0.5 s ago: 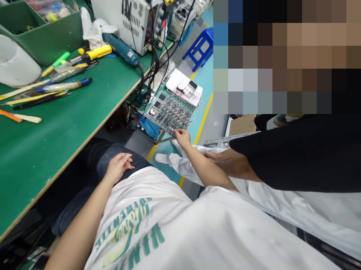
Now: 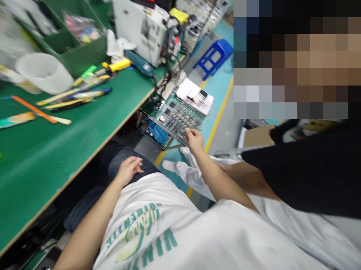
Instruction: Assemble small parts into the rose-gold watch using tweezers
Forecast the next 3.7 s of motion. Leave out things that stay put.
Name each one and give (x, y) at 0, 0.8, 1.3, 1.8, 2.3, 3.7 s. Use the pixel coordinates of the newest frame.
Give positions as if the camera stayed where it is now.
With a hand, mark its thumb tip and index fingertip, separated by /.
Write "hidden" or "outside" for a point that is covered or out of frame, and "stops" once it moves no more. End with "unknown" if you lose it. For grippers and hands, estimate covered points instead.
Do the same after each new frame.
left hand: (142, 156)/(142, 159) (131, 149)/(134, 152) (127, 149)/(131, 151) (141, 159)/(140, 164) (151, 157)/(148, 161) (156, 143)/(159, 147)

